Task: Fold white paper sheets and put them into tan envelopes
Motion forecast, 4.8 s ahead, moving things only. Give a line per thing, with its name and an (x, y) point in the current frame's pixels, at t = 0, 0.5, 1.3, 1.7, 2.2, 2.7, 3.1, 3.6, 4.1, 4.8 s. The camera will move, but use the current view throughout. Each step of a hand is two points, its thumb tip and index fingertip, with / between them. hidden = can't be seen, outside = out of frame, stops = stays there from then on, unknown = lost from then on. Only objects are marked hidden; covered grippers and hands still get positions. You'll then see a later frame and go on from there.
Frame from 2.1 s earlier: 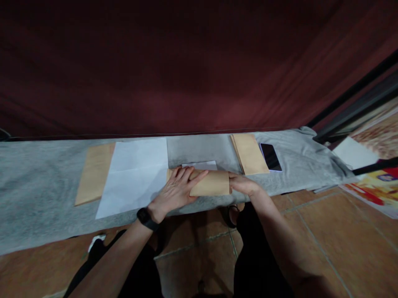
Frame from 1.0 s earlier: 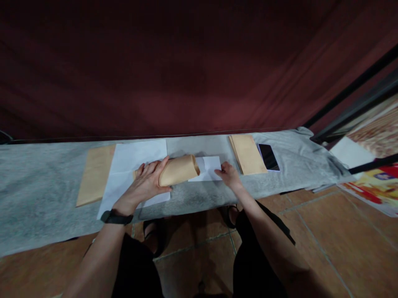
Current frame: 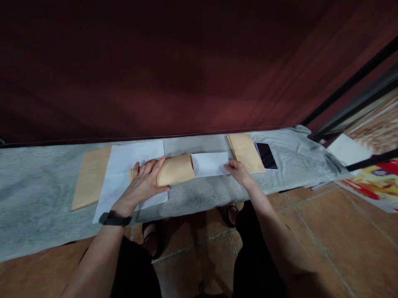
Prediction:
tan envelope: (164, 172) (168, 172) (176, 174) (179, 175) (180, 175) (182, 175) (184, 176) (184, 176) (185, 176) (199, 152)
left hand: (168, 186)/(164, 158) (172, 186)/(169, 158) (180, 188)/(179, 160) (184, 190)/(182, 161) unknown
right hand: (223, 167)/(223, 169) (220, 168)/(222, 172) (211, 168)/(213, 175) (209, 170)/(209, 176) (207, 171)/(207, 177) (208, 170)/(207, 174) (203, 173)/(203, 178) (209, 174)/(210, 173) (208, 173)/(209, 166) (215, 171)/(217, 166)

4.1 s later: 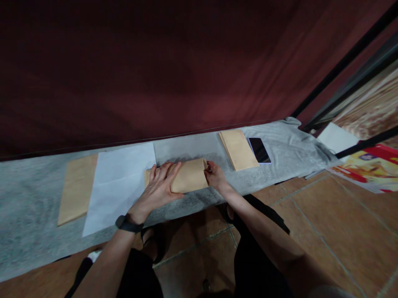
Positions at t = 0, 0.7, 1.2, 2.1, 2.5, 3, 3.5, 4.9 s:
tan envelope: (178, 178) (190, 152) (188, 162) (191, 169) stops
left hand: (184, 193)/(180, 163) (180, 172)/(170, 164) (193, 182)/(190, 178) (199, 170)/(200, 160) (198, 158)/(201, 150) (199, 185)/(200, 173) (195, 201)/(200, 190) (190, 196)/(196, 194)
right hand: (202, 173)/(202, 165) (208, 170)/(209, 165) (206, 177)/(207, 173) (196, 184)/(193, 172) (199, 181)/(193, 173) (205, 180)/(198, 179) (204, 183)/(197, 181) (199, 189)/(191, 182)

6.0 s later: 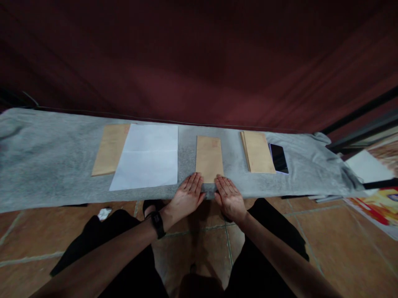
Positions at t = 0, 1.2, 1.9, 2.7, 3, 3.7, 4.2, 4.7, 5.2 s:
left hand: (203, 194)/(203, 180) (210, 197)/(209, 183) (214, 200)/(215, 181) (213, 199)/(215, 181) (211, 196)/(213, 183) (204, 194)/(212, 187) (200, 191)/(209, 186) (200, 186)/(207, 185) (200, 187)/(208, 181)
right hand: (215, 195)/(214, 179) (205, 180)/(201, 168) (207, 151)/(205, 142) (201, 165)/(197, 155) (203, 177)/(196, 167) (216, 177)/(214, 174) (209, 160)/(208, 150) (216, 179)/(209, 174) (209, 200)/(208, 182)

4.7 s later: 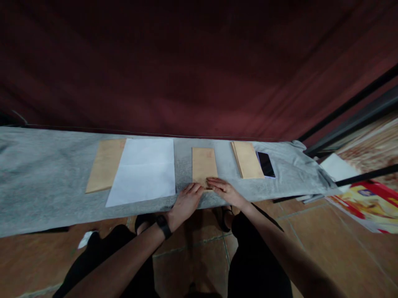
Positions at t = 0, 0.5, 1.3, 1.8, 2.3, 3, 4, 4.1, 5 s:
tan envelope: (205, 168) (204, 169) (204, 168) (204, 168) (213, 163) (204, 168) stops
left hand: (197, 195)/(204, 193) (197, 197)/(205, 190) (195, 191)/(197, 179) (196, 186)/(193, 172) (203, 180)/(203, 173) (201, 189)/(195, 177) (206, 208)/(213, 193) (206, 209)/(212, 193) (207, 215)/(210, 198)
right hand: (212, 187)/(205, 183) (206, 208)/(204, 191) (210, 199)/(211, 189) (207, 194)/(209, 191) (218, 180)/(215, 184) (211, 188)/(207, 194) (200, 158)/(199, 151) (199, 158)/(199, 150) (198, 189)/(193, 178)

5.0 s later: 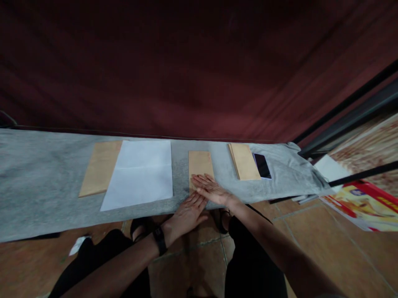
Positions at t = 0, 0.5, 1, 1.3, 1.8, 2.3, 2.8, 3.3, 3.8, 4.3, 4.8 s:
left hand: (205, 217)/(208, 200) (205, 217)/(211, 200) (205, 212)/(208, 197) (203, 206)/(203, 190) (200, 202)/(202, 188) (206, 183)/(207, 171) (196, 179)/(193, 166) (207, 198)/(210, 185) (211, 207)/(212, 192) (212, 211)/(216, 193) (209, 210)/(209, 193)
right hand: (196, 191)/(191, 180) (201, 184)/(197, 174) (202, 168)/(200, 159) (203, 185)/(201, 173) (202, 212)/(202, 192) (200, 212)/(202, 194) (208, 207)/(213, 189) (216, 201)/(215, 189) (206, 186)/(204, 177) (201, 165)/(203, 156) (206, 188)/(205, 176)

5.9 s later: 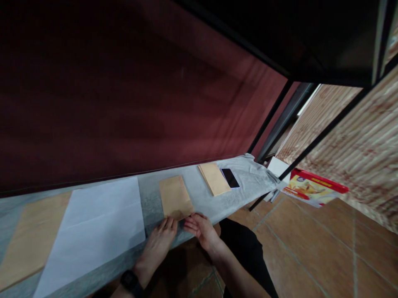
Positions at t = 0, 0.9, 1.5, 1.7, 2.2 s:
tan envelope: (176, 198) (216, 177) stops
right hand: (191, 214)/(190, 217) (221, 189)/(223, 192) (223, 191)/(223, 194) (224, 191)/(223, 195) (199, 201)/(196, 205)

